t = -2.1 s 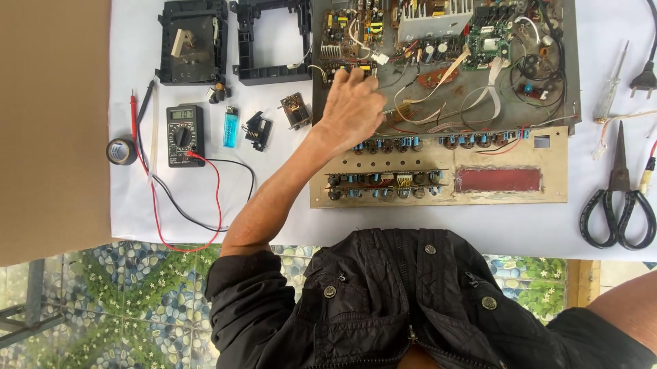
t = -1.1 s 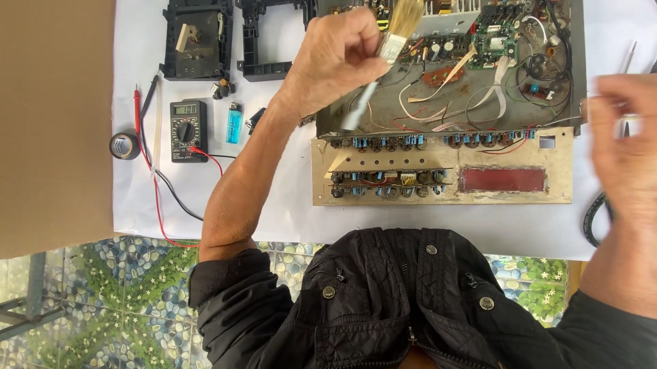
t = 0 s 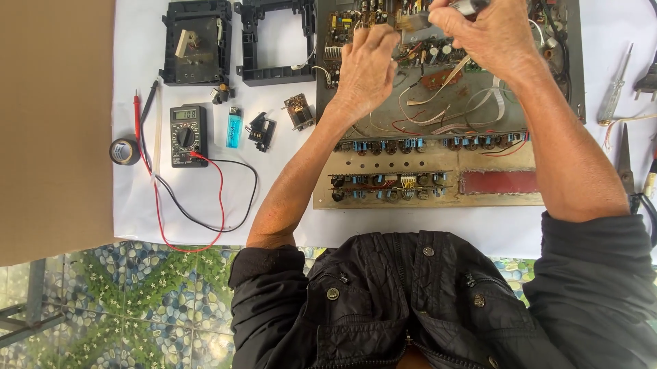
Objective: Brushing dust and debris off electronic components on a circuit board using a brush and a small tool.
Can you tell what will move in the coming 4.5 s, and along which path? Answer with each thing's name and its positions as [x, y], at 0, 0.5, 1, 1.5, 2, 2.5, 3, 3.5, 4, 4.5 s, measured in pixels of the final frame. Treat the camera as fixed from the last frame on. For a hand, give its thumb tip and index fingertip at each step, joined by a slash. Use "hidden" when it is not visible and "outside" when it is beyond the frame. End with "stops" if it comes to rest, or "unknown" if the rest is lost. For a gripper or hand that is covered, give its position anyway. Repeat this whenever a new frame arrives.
small paintbrush with dark handle: [452, 11] [428, 5] [429, 9] outside outside [443, 2] [453, 1] [420, 3] [423, 1] outside
left hand: [389, 63]/[397, 39] [390, 88]/[396, 73] [385, 97]/[393, 82] [384, 88]/[389, 81] [349, 94]/[351, 88] [328, 97]/[337, 96] [339, 101]/[347, 104] [356, 118]/[362, 116] [359, 122]/[364, 118] [360, 123]/[364, 120]
right hand: [435, 7]/[441, 0] [428, 11]/[430, 10] [405, 16]/[415, 11] [426, 15]/[432, 14] [437, 10]/[431, 5] outside outside [420, 1]/[421, 1] [421, 5]/[424, 7] [409, 12]/[416, 8]

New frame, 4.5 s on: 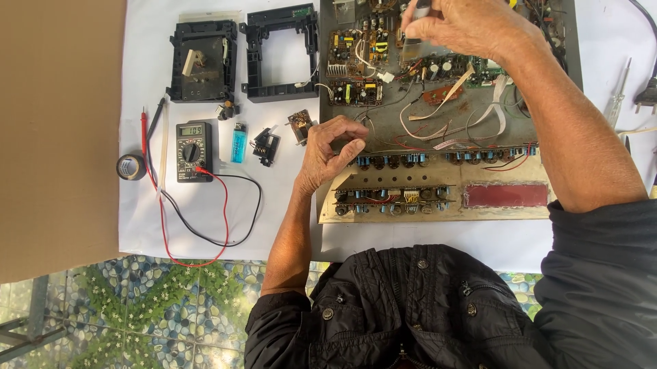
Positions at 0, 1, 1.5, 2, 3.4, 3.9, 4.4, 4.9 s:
small paintbrush with dark handle: [418, 17] [461, 27] [499, 41] [484, 85] [477, 64] [456, 87] [446, 66] [461, 37]
right hand: [410, 32]/[417, 28] [436, 27]/[457, 25] [485, 51]/[486, 42] [477, 88]/[474, 87] [468, 78]/[472, 71] [451, 89]/[452, 85] [437, 78]/[439, 73] [446, 42]/[449, 38]

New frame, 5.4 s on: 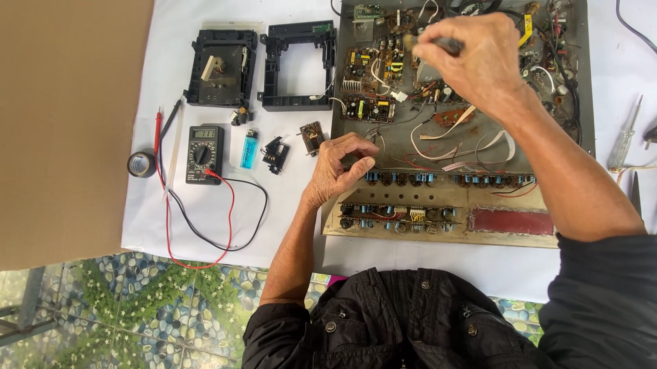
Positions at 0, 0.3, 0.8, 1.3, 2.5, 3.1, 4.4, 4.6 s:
small paintbrush with dark handle: [435, 45] [420, 27] [407, 38] [403, 13] outside [403, 33] [361, 35] [359, 35]
left hand: [373, 158]/[377, 153] [372, 157]/[377, 151] [373, 155]/[377, 151] [371, 155]/[376, 150] [372, 155]/[376, 149] [368, 151]/[371, 147] [341, 97]/[346, 92] [335, 101]/[347, 94]
right hand: [413, 42]/[420, 41] [401, 25]/[418, 34] [394, 42]/[418, 51] [392, 25]/[415, 28] [410, 6]/[415, 6] [405, 22]/[412, 24] [355, 30]/[370, 47] [354, 32]/[373, 50]

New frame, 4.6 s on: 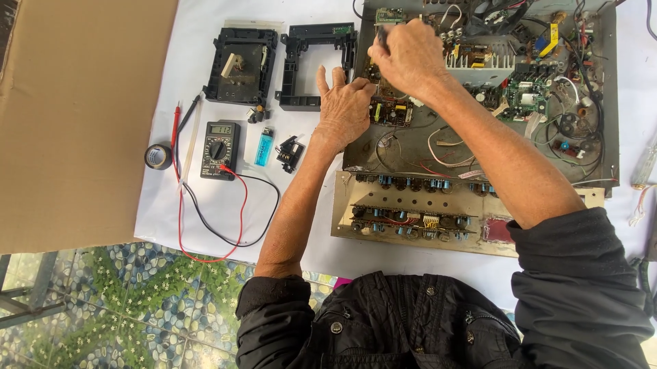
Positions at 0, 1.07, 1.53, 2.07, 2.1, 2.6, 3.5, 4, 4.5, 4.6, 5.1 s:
small paintbrush with dark handle: [383, 43] [386, 31] [429, 28] [415, 43] [415, 43] [424, 35] [407, 31] [392, 45] [391, 40] [392, 45] [400, 33]
left hand: [355, 107]/[366, 101] [353, 112]/[362, 112] stops
right hand: [378, 40]/[396, 58] [382, 32]/[404, 49] [440, 8]/[459, 22] [423, 11]/[417, 2] [421, 14]/[416, 12] [424, 17]/[416, 39] [403, 25]/[403, 28] [389, 34]/[395, 56] [387, 37]/[391, 47] [390, 43]/[402, 59] [391, 33]/[401, 46]

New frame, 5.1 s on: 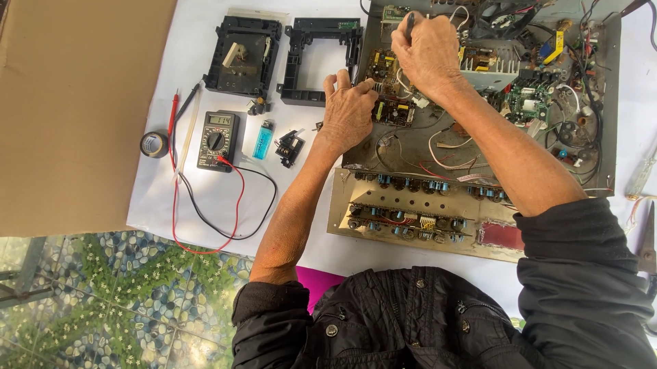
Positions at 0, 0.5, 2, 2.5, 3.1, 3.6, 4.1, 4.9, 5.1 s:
small paintbrush with dark handle: [408, 33] [408, 34] [401, 58] [393, 55] [411, 37] [570, 46] [498, 83] [508, 79] [502, 81]
left hand: [355, 111]/[364, 110] [357, 111]/[365, 109] [352, 105]/[373, 101] [350, 98]/[368, 86] [354, 108]/[365, 106] [410, 99]/[429, 90] [440, 82]/[458, 69] [434, 68]/[456, 76] [436, 67]/[460, 73]
right hand: [398, 32]/[408, 46] [402, 28]/[406, 58] [391, 46]/[396, 60] [384, 56]/[381, 56] [411, 35]/[407, 45] [589, 22]/[580, 34] [496, 88]/[490, 83] [498, 86]/[496, 81] [492, 89]/[487, 82]

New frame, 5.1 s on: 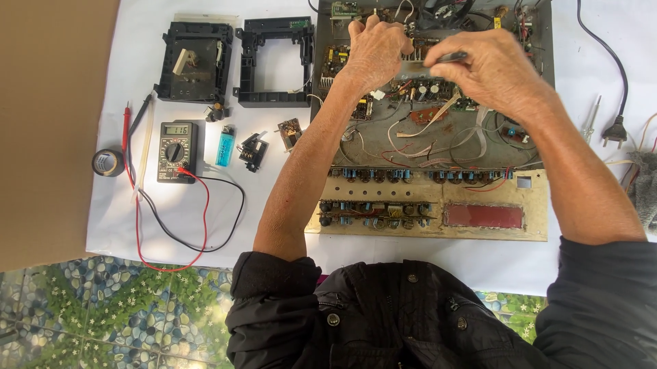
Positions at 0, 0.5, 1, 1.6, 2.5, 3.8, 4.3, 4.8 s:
small paintbrush with dark handle: [443, 60] [450, 49] [516, 39] [511, 37] [456, 33] [494, 51] [379, 50] hidden
left hand: [385, 54]/[408, 58] [390, 55]/[407, 58] [404, 70]/[420, 57] [406, 67]/[420, 60] [384, 49]/[411, 33] [388, 37]/[408, 21] [353, 32]/[379, 26] [394, 55]/[410, 54]
right hand: [435, 69]/[430, 63] [442, 55]/[438, 53] [521, 25]/[510, 35] [506, 27]/[498, 32] [450, 17]/[451, 29] [484, 32]/[480, 43] [387, 50]/[390, 55] unknown

